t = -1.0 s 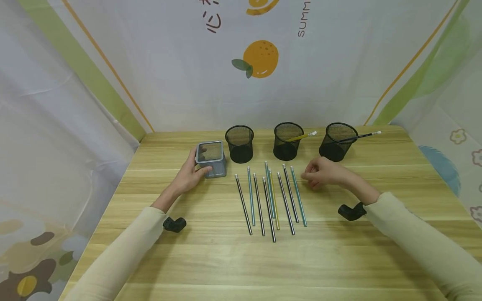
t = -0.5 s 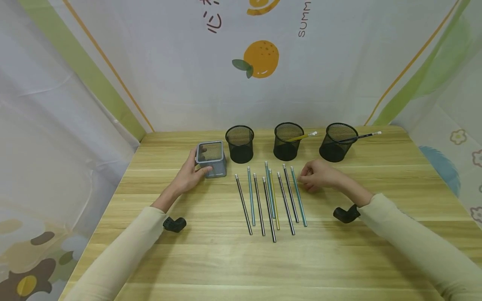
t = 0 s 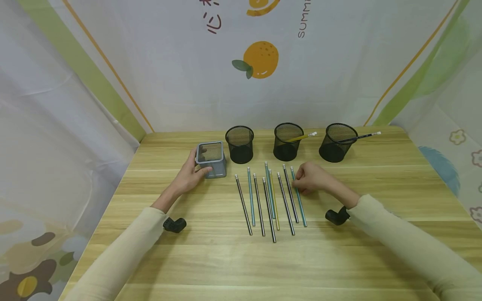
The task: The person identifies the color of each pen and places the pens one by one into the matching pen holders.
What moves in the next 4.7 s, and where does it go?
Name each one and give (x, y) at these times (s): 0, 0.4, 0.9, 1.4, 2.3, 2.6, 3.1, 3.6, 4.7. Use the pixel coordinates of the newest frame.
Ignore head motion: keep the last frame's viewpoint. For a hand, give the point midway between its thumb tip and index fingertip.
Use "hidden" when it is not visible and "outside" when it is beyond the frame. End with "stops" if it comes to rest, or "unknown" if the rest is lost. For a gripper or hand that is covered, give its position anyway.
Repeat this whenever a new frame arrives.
teal pencil: (299, 196) (300, 196) (302, 196) (305, 197) (304, 191) (301, 188) (296, 184) (293, 177) (285, 162)
right hand: (293, 184) (297, 185) (298, 188) (299, 187) (295, 179) (293, 176) (289, 174) (287, 168) (282, 159)

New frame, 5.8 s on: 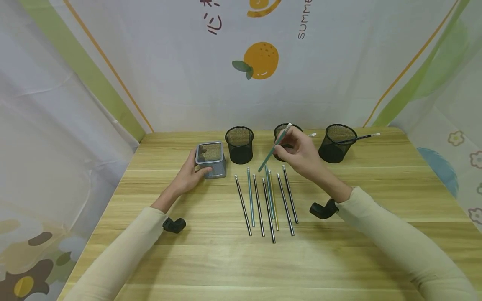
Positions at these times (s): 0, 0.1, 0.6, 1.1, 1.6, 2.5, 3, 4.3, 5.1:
teal pencil: (274, 148) (273, 148) (270, 144) (264, 138) (259, 130) (248, 140) (242, 143) stops
right hand: (273, 145) (273, 145) (269, 141) (262, 135) (258, 130) (248, 137) (247, 142) (264, 155) (278, 166)

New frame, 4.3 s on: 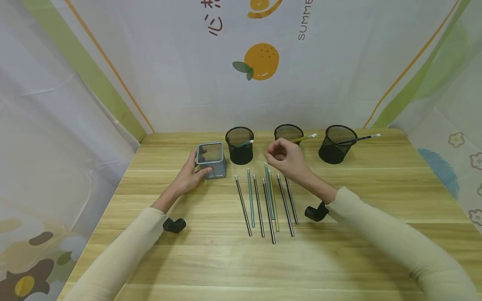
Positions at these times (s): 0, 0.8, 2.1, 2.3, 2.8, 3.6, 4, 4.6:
dark striped pencil: (291, 195) (291, 195) (291, 195) (291, 195) (291, 195) (293, 194) (297, 193) (310, 183)
right hand: (264, 155) (279, 167) (285, 183) (287, 185) (286, 186) (286, 184) (289, 182) (301, 173)

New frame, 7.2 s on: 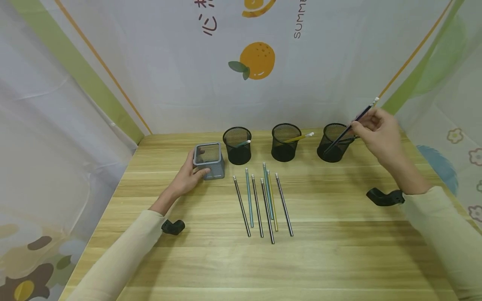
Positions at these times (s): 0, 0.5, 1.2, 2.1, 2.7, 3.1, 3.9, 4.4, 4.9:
dark striped pencil: (350, 126) (369, 117) (355, 130) (345, 139) stops
right hand: (351, 123) (369, 114) (356, 129) (343, 139) (343, 149) (334, 155) (319, 164) (313, 168) (306, 172)

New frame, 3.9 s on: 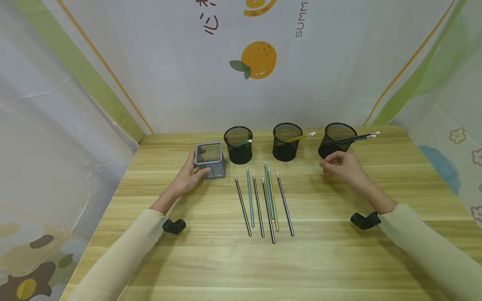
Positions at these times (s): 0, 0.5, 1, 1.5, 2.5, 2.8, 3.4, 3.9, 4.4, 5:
dark striped pencil: (285, 204) (285, 204) (285, 204) (285, 204) (285, 204) (285, 204) (286, 204) (289, 204) (296, 203) (306, 197)
right hand: (320, 164) (315, 168) (308, 172) (300, 176) (283, 185) (277, 187) (277, 190) (279, 190) (285, 189) (296, 184)

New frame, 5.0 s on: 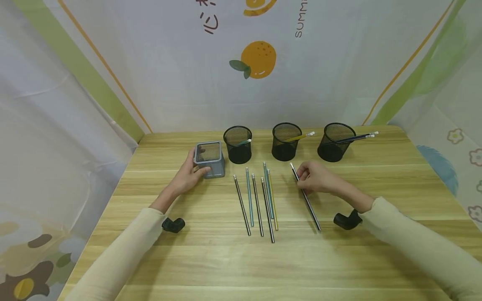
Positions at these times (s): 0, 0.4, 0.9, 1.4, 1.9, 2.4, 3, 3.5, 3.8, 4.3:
dark striped pencil: (305, 196) (309, 193) (313, 189) (318, 183) (323, 172) (334, 154) (355, 127) (362, 114) (356, 119) (343, 133)
right hand: (296, 183) (300, 180) (304, 175) (312, 169) (318, 159) (334, 146) (357, 120) (364, 108) (359, 112) (352, 117)

